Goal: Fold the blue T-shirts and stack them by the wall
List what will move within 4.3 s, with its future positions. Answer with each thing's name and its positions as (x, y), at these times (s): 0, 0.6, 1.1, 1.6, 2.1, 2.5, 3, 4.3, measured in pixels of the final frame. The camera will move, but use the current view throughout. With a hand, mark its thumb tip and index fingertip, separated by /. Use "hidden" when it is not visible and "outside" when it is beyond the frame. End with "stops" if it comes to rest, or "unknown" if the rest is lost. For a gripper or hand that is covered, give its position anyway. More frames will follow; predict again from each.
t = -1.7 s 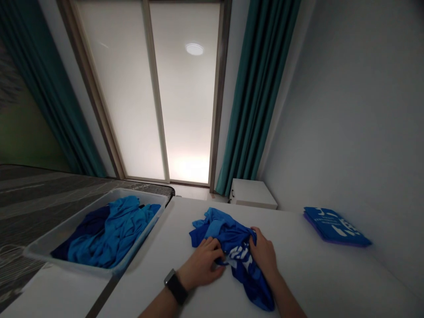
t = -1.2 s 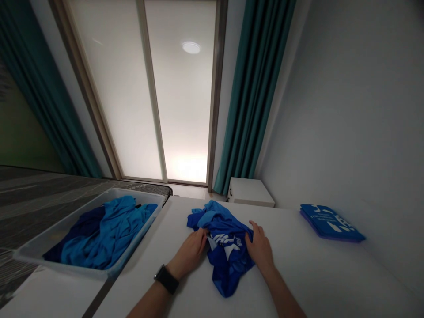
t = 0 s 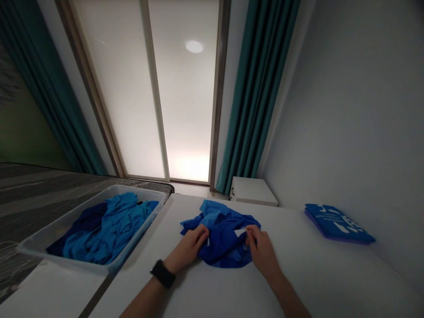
blue Yantai Marathon T-shirt: (224, 233) (223, 226) (230, 225) (231, 221) (233, 204) (227, 208) (226, 212) (226, 226)
left hand: (208, 231)/(208, 239) (195, 233)/(198, 222) (202, 233)/(203, 236) (203, 224)/(203, 213) (204, 202)/(208, 199) (207, 209)/(208, 204) (195, 226)/(201, 226) (204, 229)/(198, 215)
right hand: (248, 231)/(244, 232) (238, 246)/(232, 245) (261, 229)/(254, 227) (225, 253)/(226, 234) (247, 214)/(242, 210) (251, 218)/(242, 214) (257, 234)/(248, 231) (245, 237)/(248, 224)

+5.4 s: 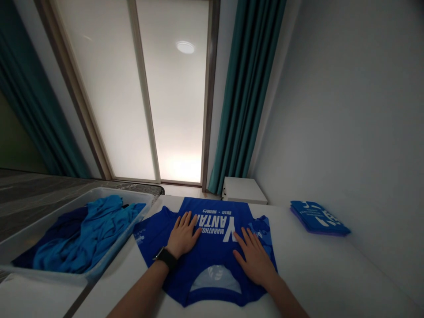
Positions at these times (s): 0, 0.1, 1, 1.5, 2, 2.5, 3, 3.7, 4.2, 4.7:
blue Yantai Marathon T-shirt: (213, 237) (214, 236) (212, 238) (215, 237) (215, 239) (216, 252) (214, 248) (213, 246) (213, 246) (220, 248)
left hand: (200, 228)/(198, 215) (199, 229)/(196, 216) (183, 224)/(180, 212) (189, 225)/(188, 212) (210, 247)/(210, 229) (210, 270)/(212, 245) (181, 216)/(181, 210) (187, 202)/(186, 203) (185, 201)/(185, 201) (186, 214)/(192, 208)
right hand: (234, 250)/(234, 232) (235, 249)/(234, 232) (242, 247)/(239, 232) (250, 243)/(251, 228) (234, 256)/(234, 237) (237, 279)/(238, 255) (242, 233)/(243, 222) (237, 218)/(238, 211) (238, 219)/(239, 210) (244, 222)/(246, 212)

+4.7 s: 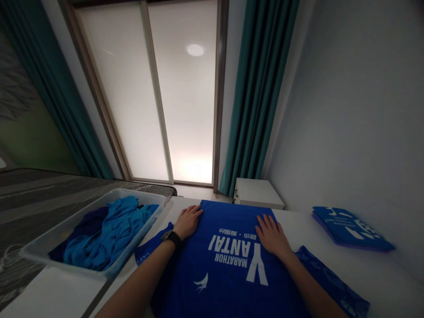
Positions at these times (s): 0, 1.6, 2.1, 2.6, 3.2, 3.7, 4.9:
left hand: (196, 216)/(203, 210) (192, 214)/(191, 211) (186, 212)/(185, 211) (194, 201)/(194, 200) (198, 200)/(199, 197) (187, 199)/(187, 194) (195, 202)/(191, 204)

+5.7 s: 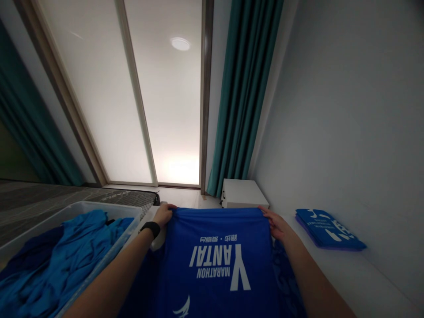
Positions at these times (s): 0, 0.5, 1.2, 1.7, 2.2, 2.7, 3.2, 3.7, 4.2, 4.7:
blue Yantai Marathon T-shirt: (216, 263) (213, 262) (213, 266) (217, 278) (218, 271) (216, 265) (216, 258) (216, 266) (215, 268) (210, 273)
left hand: (169, 214)/(177, 208) (174, 218)/(178, 217) (165, 227)/(172, 222) (159, 238)/(160, 239) (189, 228)/(187, 217) (201, 245)/(201, 236) (193, 239)/(193, 227) (181, 248)/(183, 233) (178, 249)/(181, 233) (173, 254)/(176, 236)
right hand: (262, 216)/(256, 209) (253, 228)/(247, 223) (267, 242)/(260, 230) (278, 257)/(272, 248) (242, 231)/(245, 220) (231, 247)/(234, 234) (234, 241)/(235, 228) unknown

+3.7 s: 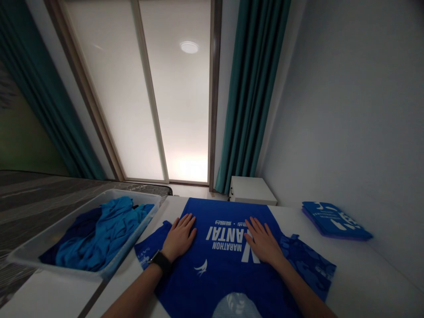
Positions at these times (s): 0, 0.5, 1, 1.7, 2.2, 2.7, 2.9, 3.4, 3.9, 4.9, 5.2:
blue Yantai Marathon T-shirt: (225, 246) (225, 248) (220, 250) (225, 256) (223, 257) (225, 258) (225, 259) (223, 260) (223, 261) (218, 264) (217, 259)
left hand: (195, 229)/(196, 218) (193, 230)/(194, 218) (189, 233)/(190, 220) (216, 258)/(218, 240) (222, 285)/(227, 256) (220, 285)/(227, 259) (223, 294)/(228, 264) outside/(227, 283) outside/(225, 284) (147, 279)/(156, 262) (146, 281)/(155, 263)

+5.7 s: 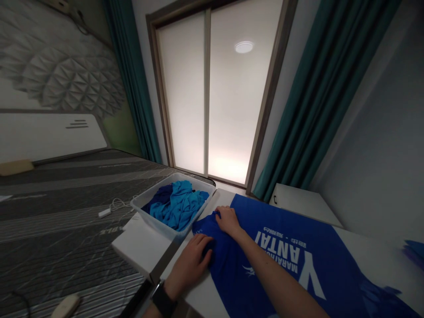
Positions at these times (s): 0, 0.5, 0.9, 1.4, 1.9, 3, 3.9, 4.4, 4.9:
left hand: (210, 251)/(216, 241) (214, 237)/(218, 218) (209, 236)/(211, 235) (248, 241)/(248, 244) (231, 210)/(237, 209) (223, 215)/(229, 217) (229, 218)/(229, 220) (229, 218)/(229, 219) (231, 218)/(231, 214)
right hand: (217, 214)/(214, 213) (227, 221)/(219, 220) (235, 220)/(227, 218) (245, 214)/(238, 214) (247, 232)/(242, 216) (251, 229)/(247, 218) (254, 235)/(251, 222) (263, 233)/(253, 216) (262, 234)/(253, 218)

